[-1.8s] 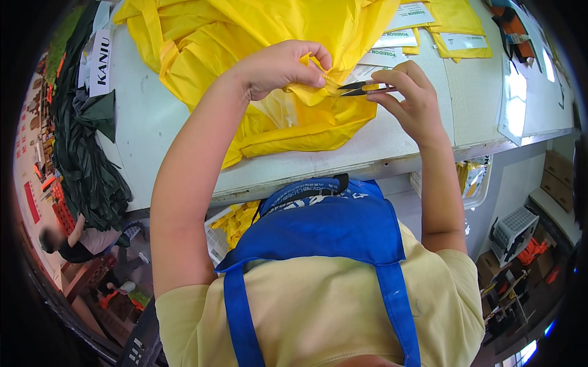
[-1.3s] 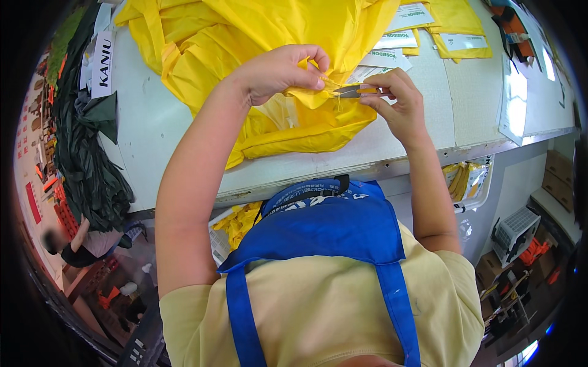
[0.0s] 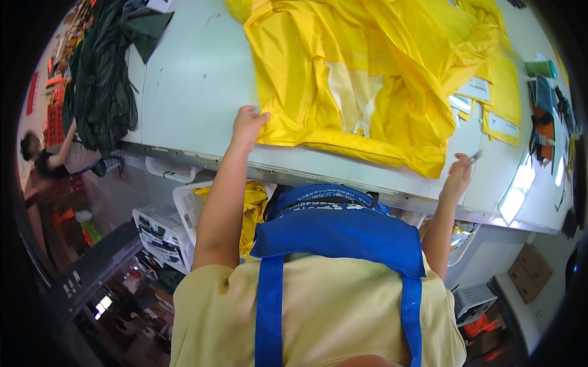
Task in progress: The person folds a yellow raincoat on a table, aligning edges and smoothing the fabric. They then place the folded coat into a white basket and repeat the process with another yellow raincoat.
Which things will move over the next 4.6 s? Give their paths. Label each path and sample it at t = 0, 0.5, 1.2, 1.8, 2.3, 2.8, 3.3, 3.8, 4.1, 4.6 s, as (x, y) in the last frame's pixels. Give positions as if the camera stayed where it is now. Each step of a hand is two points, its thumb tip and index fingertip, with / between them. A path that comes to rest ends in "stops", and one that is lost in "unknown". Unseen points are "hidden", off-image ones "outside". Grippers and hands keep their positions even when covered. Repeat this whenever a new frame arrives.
yellow raincoat: (354, 83) (352, 77) (339, 86) (355, 82) (349, 81) (349, 81) (344, 74) (333, 56) (331, 63) (303, 79)
thread snips: (473, 159) (317, 104) (341, 120) (380, 123) (372, 140) (368, 143) (376, 143) (340, 129) (318, 122) (283, 112)
left hand: (268, 114)/(254, 108) (314, 161)/(315, 154) (297, 141)/(305, 128) (330, 137)/(341, 126) (339, 134)/(342, 130) (341, 133)/(341, 123) (342, 129)/(339, 121) (255, 35)/(241, 33) (237, 109)/(235, 91) (234, 115)/(242, 107)
right hand: (463, 158)/(455, 155) (305, 130)/(311, 119) (322, 143)/(327, 129) (360, 150)/(368, 127) (368, 154)/(376, 134) (369, 154)/(374, 137) (357, 152)/(368, 139) (446, 219)/(447, 207) (506, 163)/(507, 160) (269, 123)/(270, 114)

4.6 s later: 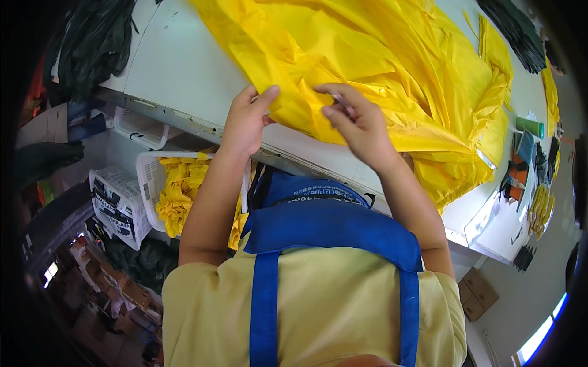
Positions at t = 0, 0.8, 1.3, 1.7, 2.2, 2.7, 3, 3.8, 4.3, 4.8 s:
yellow raincoat: (367, 78) (348, 69) (361, 71) (358, 78) (329, 73) (319, 57) (312, 55) (388, 30) (347, 40) (318, 61)
thread snips: (341, 102) (400, 95) (402, 114) (401, 153) (368, 142) (347, 135) (451, 92) (535, 86) (470, 60) (394, 49)
left hand: (273, 86)/(279, 81) (264, 78)/(277, 77) (302, 102)/(295, 79) (315, 91)/(308, 71) (272, 162)/(263, 148) (267, 56)/(252, 32) (208, 39)/(204, 31) (347, 14)/(339, 11) (250, 50)/(243, 40) (233, 56)/(228, 37)
right hand: (324, 108)/(323, 99) (394, 100)/(396, 107) (381, 116)/(396, 120) (376, 150)/(380, 148) (374, 154)/(360, 145) (341, 145)/(345, 133) (444, 94)/(442, 86) (528, 81)/(523, 73) (437, 130)/(420, 121) (381, 51)/(391, 47)

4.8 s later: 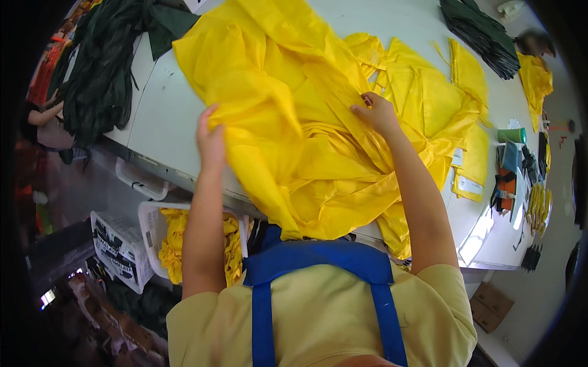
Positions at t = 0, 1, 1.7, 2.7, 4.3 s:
yellow raincoat: (299, 124) (282, 124) (262, 124) (251, 126) (240, 156)
left hand: (225, 124)/(219, 106) (272, 109)/(273, 107) (264, 111)/(263, 113) (195, 133)/(189, 115) (265, 186)/(258, 182)
right hand: (355, 105)/(364, 98) (459, 183)/(464, 187) (286, 120)/(288, 101) (253, 156)/(253, 154) (263, 156)/(272, 138)

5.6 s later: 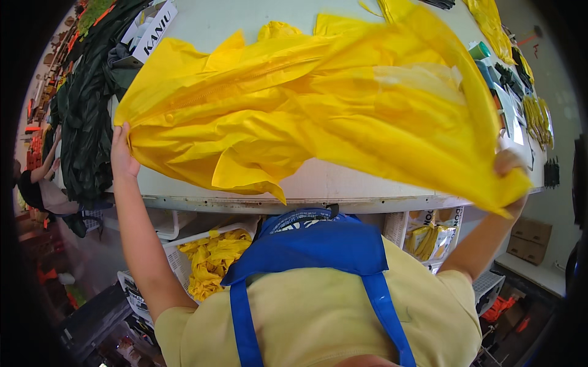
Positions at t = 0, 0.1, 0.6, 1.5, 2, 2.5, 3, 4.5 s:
yellow raincoat: (308, 115) (305, 112) (263, 131) (248, 136) (285, 117) (307, 141) (306, 136) (285, 146)
left hand: (125, 123)/(128, 112) (133, 128)/(136, 118) (160, 151)/(155, 114) (170, 98)/(171, 75) (104, 60)/(111, 49) (214, 123)/(202, 102) (331, 176)/(326, 174) (260, 152)/(258, 152)
right hand: (497, 161)/(495, 163) (466, 190)/(461, 187) (293, 164)/(291, 147) (207, 123)/(214, 133) (412, 178)/(416, 183) (392, 187)/(395, 172) (385, 185)/(388, 181) (328, 161)/(330, 158)

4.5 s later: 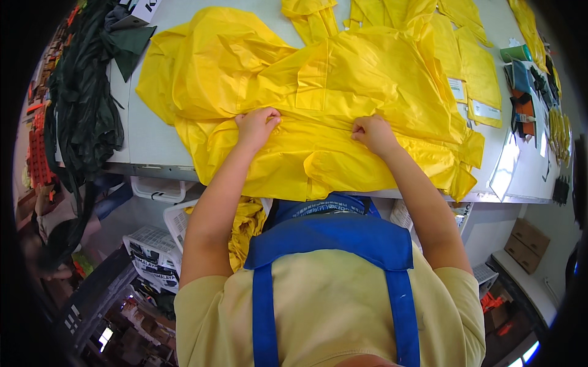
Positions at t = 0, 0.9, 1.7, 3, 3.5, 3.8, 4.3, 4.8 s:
yellow raincoat: (308, 115) (282, 116) (245, 118) (250, 108) (293, 100) (298, 98) (310, 95) (281, 96)
left hand: (279, 119)/(276, 119) (224, 154)/(221, 145) (207, 116)/(209, 103) (224, 150)/(222, 130) (190, 91)/(180, 79) (202, 80)/(198, 54) (159, 118)/(152, 107) (221, 62)/(217, 50)
right hand: (355, 136)/(357, 133) (353, 120)/(357, 116) (236, 157)/(229, 154) (233, 146)/(233, 133) (432, 52)/(452, 52) (337, 58)/(343, 61) (402, 73)/(396, 59) (437, 65)/(441, 62)

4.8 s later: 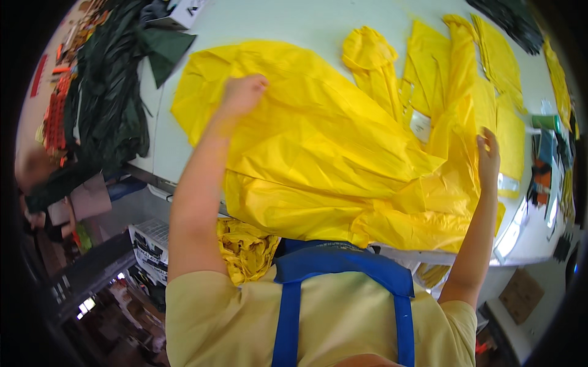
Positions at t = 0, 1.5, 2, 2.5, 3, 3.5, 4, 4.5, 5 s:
yellow raincoat: (326, 151) (307, 145) (309, 138) (297, 166) (92, 262) (293, 186) hidden (328, 105) (345, 118)
left hand: (270, 97)/(267, 82) (195, 92)/(192, 85) (162, 112)/(160, 106) (141, 149)/(138, 137) unknown
right hand: (477, 145)/(481, 141) (507, 152)/(502, 148) (518, 163)/(516, 158) (530, 177)/(524, 169) unknown

